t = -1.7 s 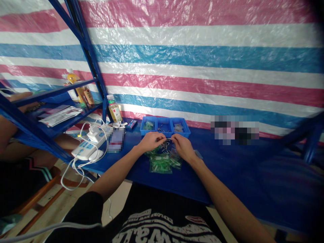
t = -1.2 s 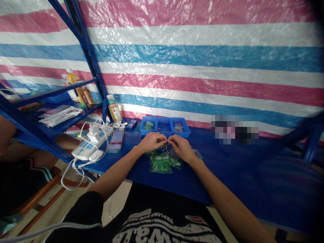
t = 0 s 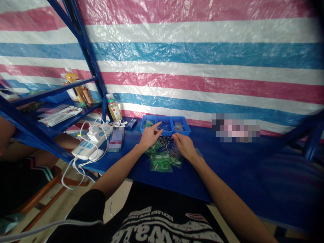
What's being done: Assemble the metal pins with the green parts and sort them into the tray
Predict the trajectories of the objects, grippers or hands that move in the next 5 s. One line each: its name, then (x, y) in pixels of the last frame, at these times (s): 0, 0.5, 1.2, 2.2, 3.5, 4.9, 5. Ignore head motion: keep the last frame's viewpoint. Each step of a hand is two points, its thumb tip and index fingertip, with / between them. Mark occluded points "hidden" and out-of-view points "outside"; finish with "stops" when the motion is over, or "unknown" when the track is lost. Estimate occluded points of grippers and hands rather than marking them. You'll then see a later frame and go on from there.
left hand: (163, 130)/(163, 123) (165, 139)/(168, 137) (167, 140)/(168, 139) stops
right hand: (173, 136)/(174, 142) (172, 143)/(167, 142) (172, 140)/(170, 140) (171, 139)/(168, 141) (174, 137)/(172, 139) (169, 141)/(168, 141) (170, 141)/(168, 142)

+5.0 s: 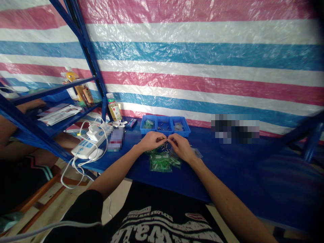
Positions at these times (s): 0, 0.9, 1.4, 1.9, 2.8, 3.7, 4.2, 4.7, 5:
small metal pin: (167, 139) (160, 127) hidden hidden hidden hidden hidden hidden hidden
small clear bag of green parts: hidden hidden (166, 156) (166, 156) (166, 154) (168, 137) stops
left hand: (166, 141)/(167, 141) (160, 129)/(160, 126) (161, 132)/(162, 132) (162, 133)/(163, 134) (163, 134)/(164, 134) (167, 139)/(163, 142) (167, 139)/(164, 140) (164, 136)/(168, 130) (165, 138)/(169, 134)
right hand: (169, 141)/(168, 142) (172, 136)/(173, 138) (163, 151)/(166, 150) (162, 161)/(162, 155) (164, 153)/(164, 156) (170, 138)/(169, 135) (169, 139)/(170, 138) (173, 135)/(176, 133) (172, 135)/(172, 135)

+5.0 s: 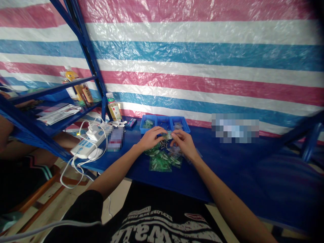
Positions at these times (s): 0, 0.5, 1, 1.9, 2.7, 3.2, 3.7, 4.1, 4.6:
left hand: (165, 138)/(168, 134) (166, 138)/(167, 131) (163, 135)/(170, 134) (163, 135)/(166, 133) (165, 136)/(165, 130) (165, 136)/(166, 127) (163, 133)/(166, 132) (165, 135)/(165, 127) (163, 133)/(165, 135)

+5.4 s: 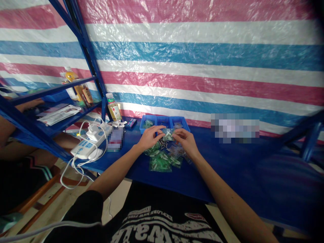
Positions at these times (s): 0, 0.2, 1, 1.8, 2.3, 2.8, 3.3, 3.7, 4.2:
small clear bag of green parts: (169, 134) (169, 137) (152, 121) (149, 124) stops
small clear bag of green parts: hidden hidden (155, 145) (155, 145) (155, 144) (165, 138) (166, 137) stops
left hand: (165, 135)/(166, 128) (165, 135)/(166, 134) (151, 121)/(151, 120) (156, 141)/(151, 138) (158, 139)/(152, 140) (162, 135)/(165, 133) (164, 137)/(165, 137) (162, 137)/(168, 134) (164, 137)/(166, 136)
right hand: (173, 136)/(174, 134) (173, 135)/(175, 132) (173, 134)/(171, 131) (171, 138)/(169, 138) (168, 138)/(167, 139) (169, 137)/(171, 134) (169, 137)/(169, 136) (170, 135)/(172, 131) (169, 137)/(169, 136)

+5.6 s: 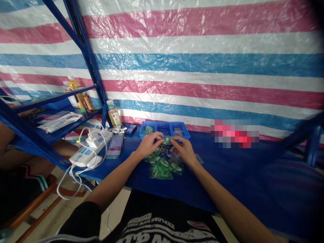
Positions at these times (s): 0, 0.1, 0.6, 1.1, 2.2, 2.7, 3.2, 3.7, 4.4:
small clear bag of green parts: (168, 140) (167, 140) (169, 140) (168, 142) (168, 140) (168, 140) (169, 140) (168, 142) (148, 129)
left hand: (164, 141)/(164, 138) (164, 141)/(163, 136) (164, 142)/(167, 140) (165, 141)/(164, 139) (166, 142)/(164, 142) (165, 141)/(164, 141) (165, 142)/(164, 142) (167, 147)/(170, 139) (147, 130)/(149, 128)
right hand: (171, 140)/(171, 141) (171, 140)/(171, 141) (175, 139)/(174, 139) (172, 141)/(173, 142) (171, 140)/(173, 144) (171, 141)/(172, 143) (171, 141)/(173, 142) (171, 140)/(174, 138) (174, 137)/(176, 135)

